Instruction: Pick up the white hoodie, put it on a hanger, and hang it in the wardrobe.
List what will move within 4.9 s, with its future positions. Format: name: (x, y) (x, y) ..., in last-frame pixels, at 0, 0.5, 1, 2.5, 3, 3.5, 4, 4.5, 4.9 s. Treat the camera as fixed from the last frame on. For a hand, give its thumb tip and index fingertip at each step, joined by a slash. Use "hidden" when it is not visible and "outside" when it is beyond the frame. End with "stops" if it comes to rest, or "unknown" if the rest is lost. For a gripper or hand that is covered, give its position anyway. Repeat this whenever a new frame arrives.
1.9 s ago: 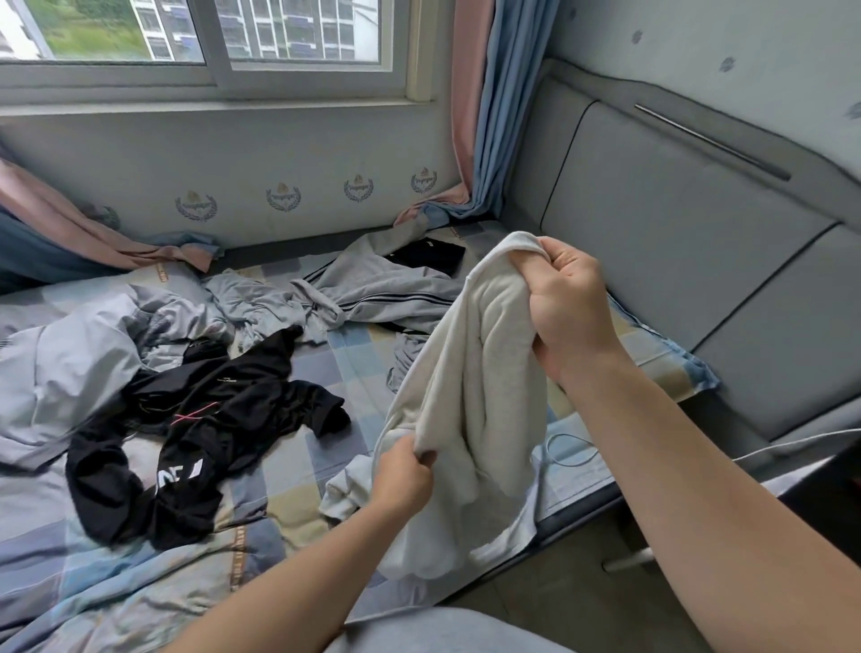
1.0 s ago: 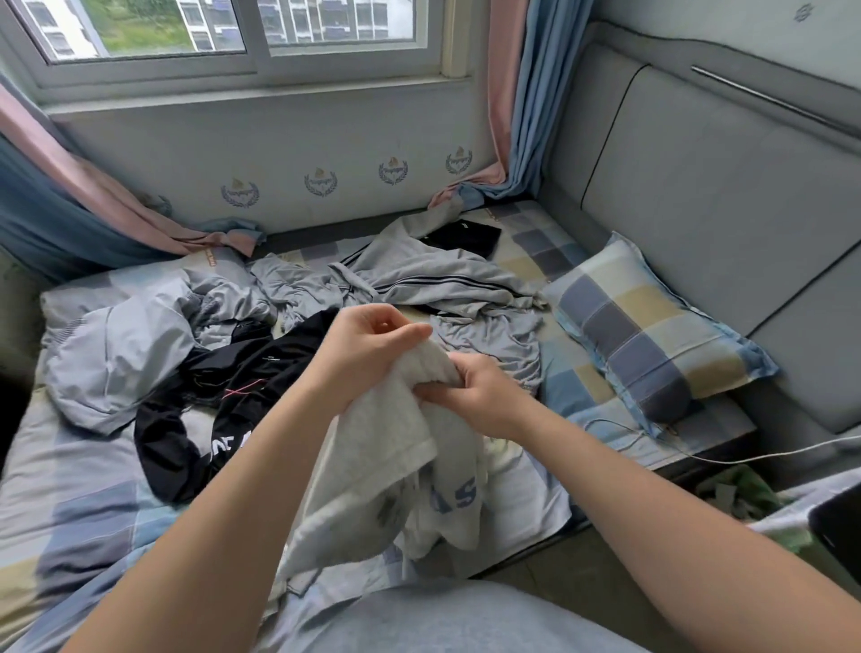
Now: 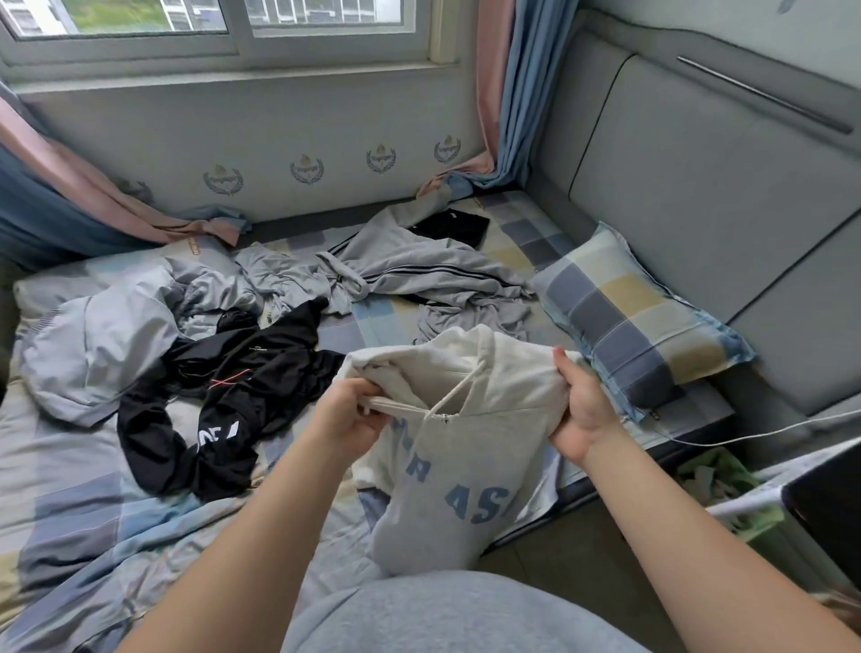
white hoodie with blue lettering: (451, 444) (413, 457) (385, 470) (409, 611) outside hidden hidden hidden hidden
left hand: (380, 400)/(385, 379) (392, 395)/(410, 365) (337, 390)/(342, 369) (392, 576)/(398, 565) outside unknown
right hand: (552, 349)/(517, 358) (433, 378)/(453, 400) (514, 444)/(511, 437) outside outside unknown

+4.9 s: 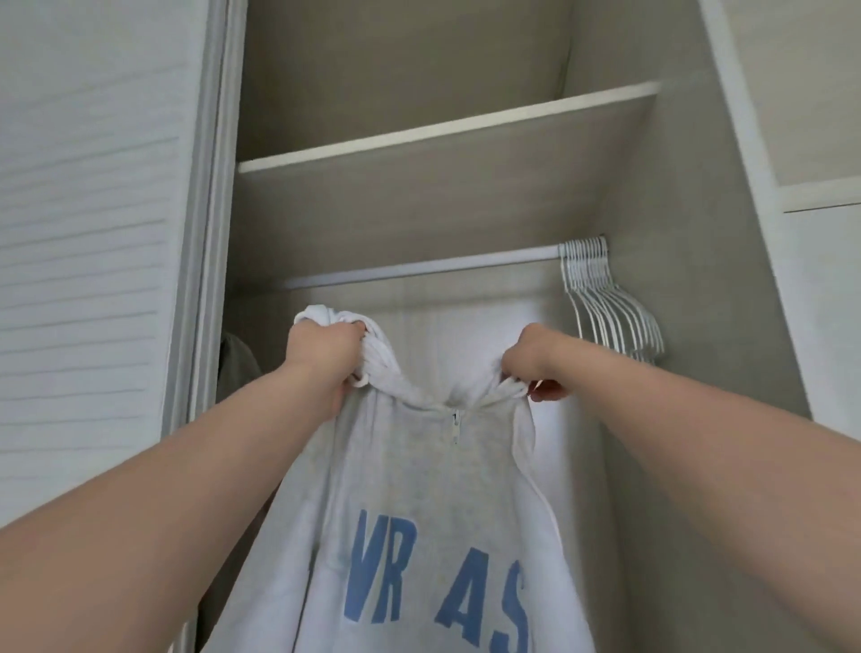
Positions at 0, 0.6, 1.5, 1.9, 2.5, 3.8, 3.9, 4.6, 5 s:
white hoodie with blue lettering: (417, 512) (410, 449) (364, 446) (325, 454) outside hidden hidden hidden hidden
white wire hanger: hidden hidden (518, 288) (514, 221) (505, 136) hidden hidden hidden hidden
left hand: (354, 331)/(344, 320) (373, 322)/(372, 323) (338, 279)/(328, 280) (268, 211)/(259, 211) outside unknown
right hand: (520, 371)/(520, 377) (572, 275)/(574, 262) (545, 288)/(536, 289) (540, 286)/(548, 280) (510, 167)/(478, 171) unknown

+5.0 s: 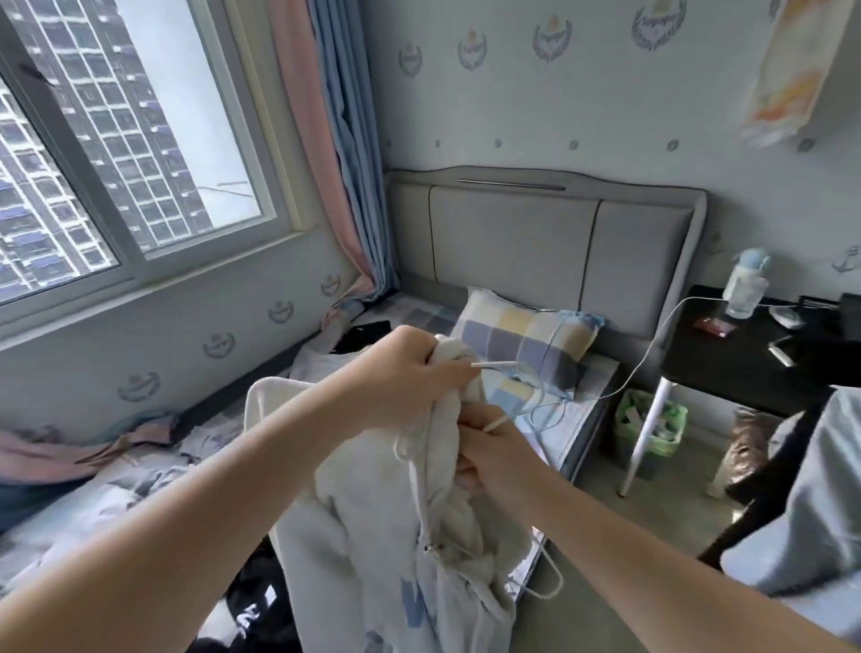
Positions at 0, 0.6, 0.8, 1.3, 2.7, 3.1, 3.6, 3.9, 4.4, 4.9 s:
white hoodie with blue lettering: (390, 518) (409, 566) (416, 591) (430, 601) (391, 648) (419, 643) (440, 611) (447, 598) (443, 560) (463, 557)
white wire hanger: (484, 438) (476, 440) (468, 450) (446, 450) (381, 517) (448, 497) (454, 496) (481, 476) (478, 455) (473, 422)
left hand: (483, 361)/(446, 392) (424, 444)/(395, 451) (438, 460)/(404, 474) (424, 474)/(393, 510) (354, 542)/(335, 570) (412, 537)/(375, 562) (364, 503)/(351, 515) (333, 467)/(321, 478) (322, 418)/(304, 436) (338, 484)/(329, 447)
right hand: (443, 432)/(445, 445) (501, 445)/(491, 455) (490, 462)/(475, 468) (457, 560)/(451, 512) (539, 526)/(506, 514) (452, 534)/(447, 541) (475, 529)/(459, 508) (455, 474)/(519, 496) (455, 464)/(495, 490) (449, 416)/(484, 441)

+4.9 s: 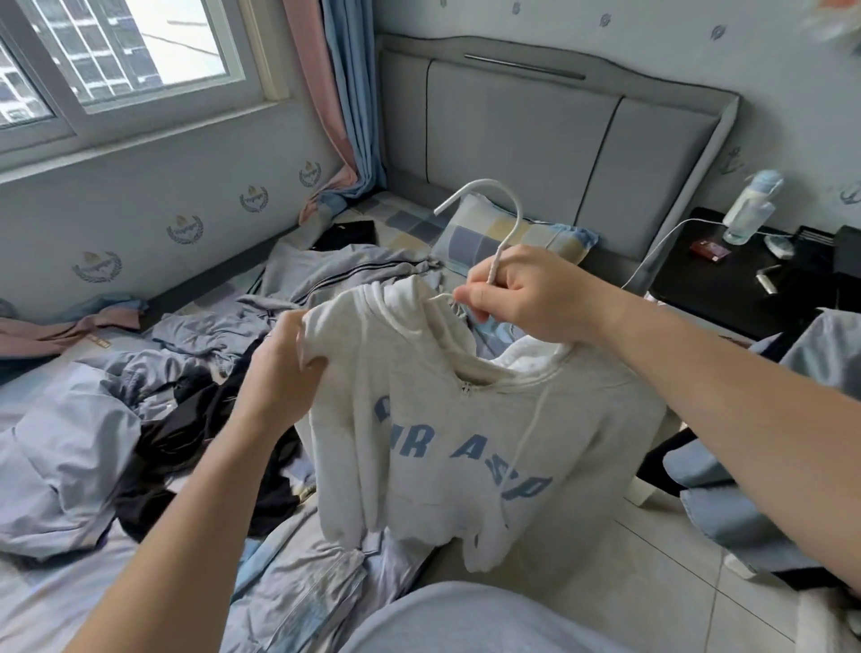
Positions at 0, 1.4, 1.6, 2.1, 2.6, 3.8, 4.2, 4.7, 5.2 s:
white hoodie with blue lettering: (457, 431) (483, 450) (488, 450) (533, 432) (763, 498) outside outside outside hidden
white wire hanger: (484, 296) (495, 306) (518, 321) (593, 300) outside outside hidden hidden hidden
left hand: (327, 360)/(317, 322) (410, 331)/(392, 326) (423, 337)/(408, 334) (496, 315)/(477, 324) (730, 342)/(718, 343) outside outside unknown
right hand: (458, 287)/(494, 317) (471, 301)/(492, 332) (538, 345)/(541, 326) (717, 406)/(709, 419) outside unknown

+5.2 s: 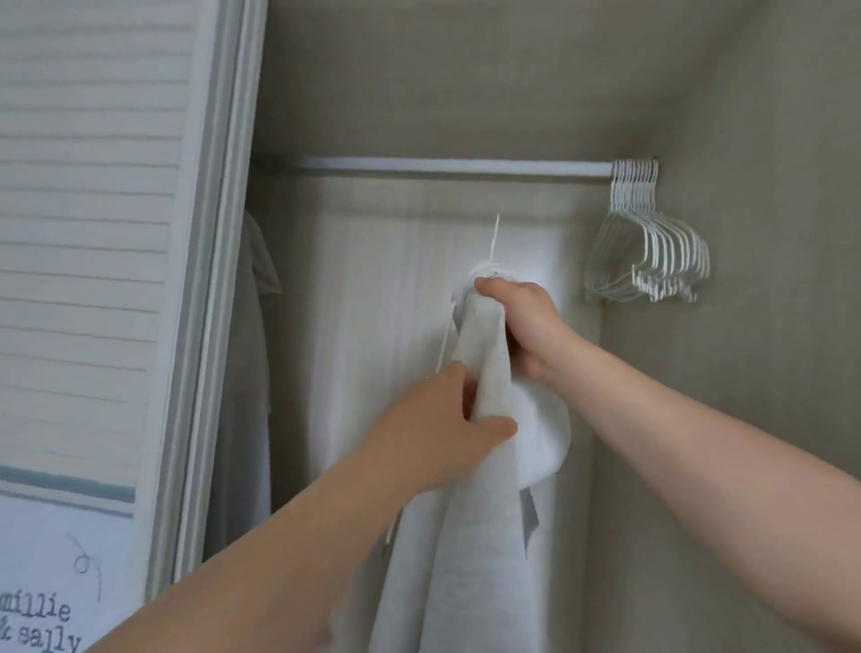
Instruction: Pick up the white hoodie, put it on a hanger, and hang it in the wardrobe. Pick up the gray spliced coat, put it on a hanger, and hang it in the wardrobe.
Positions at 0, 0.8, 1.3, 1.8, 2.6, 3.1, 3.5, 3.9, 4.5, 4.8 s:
white hoodie with blue lettering: (471, 485) (441, 322) (419, 335) (379, 345) (271, 359) (306, 407) (306, 407) hidden hidden hidden
white wire hanger: (491, 263) (452, 170) (436, 193) (394, 195) (270, 205) (294, 197) (294, 197) hidden hidden hidden
left hand: (515, 418)/(481, 409) (425, 288)/(415, 297) (406, 276)/(398, 295) (353, 329)/(347, 308) (259, 378)/(260, 344) (271, 375)/(264, 377) outside unknown
right hand: (475, 288)/(466, 300) (448, 198)/(446, 203) (422, 210)/(427, 216) (387, 238)/(387, 232) (296, 263)/(292, 234) (277, 302)/(265, 274) (103, 574)/(27, 435) unknown

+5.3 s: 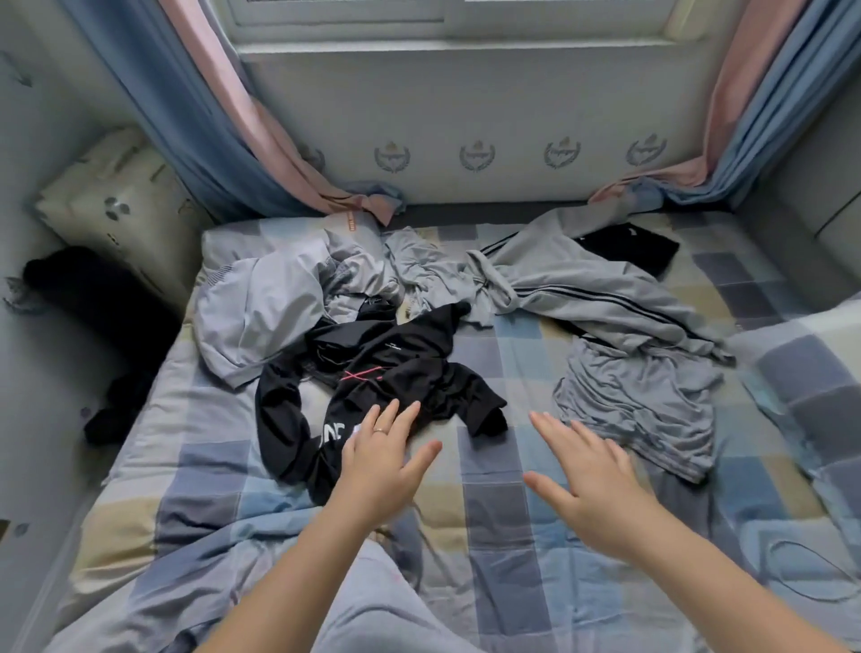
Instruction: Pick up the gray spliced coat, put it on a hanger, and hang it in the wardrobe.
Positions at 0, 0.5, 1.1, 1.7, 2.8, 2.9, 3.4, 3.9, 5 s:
gray coat with knit panels: (276, 299) (276, 299) (275, 296) (281, 309) (416, 500) (432, 524) (402, 555) (401, 538) (396, 510)
left hand: (435, 437)/(418, 398) (288, 361)/(280, 347) (273, 329)/(280, 316) (286, 356)/(296, 352) (450, 589)/(451, 611) (461, 617)/(458, 642) outside (412, 593)/(416, 572) (431, 520)/(428, 513)
right hand: (528, 465)/(532, 407) (343, 353)/(351, 329) (302, 315)/(288, 297) (327, 339)/(324, 342) (537, 612)/(530, 622) (553, 646)/outside outside (482, 605)/(486, 573) (476, 518)/(475, 515)

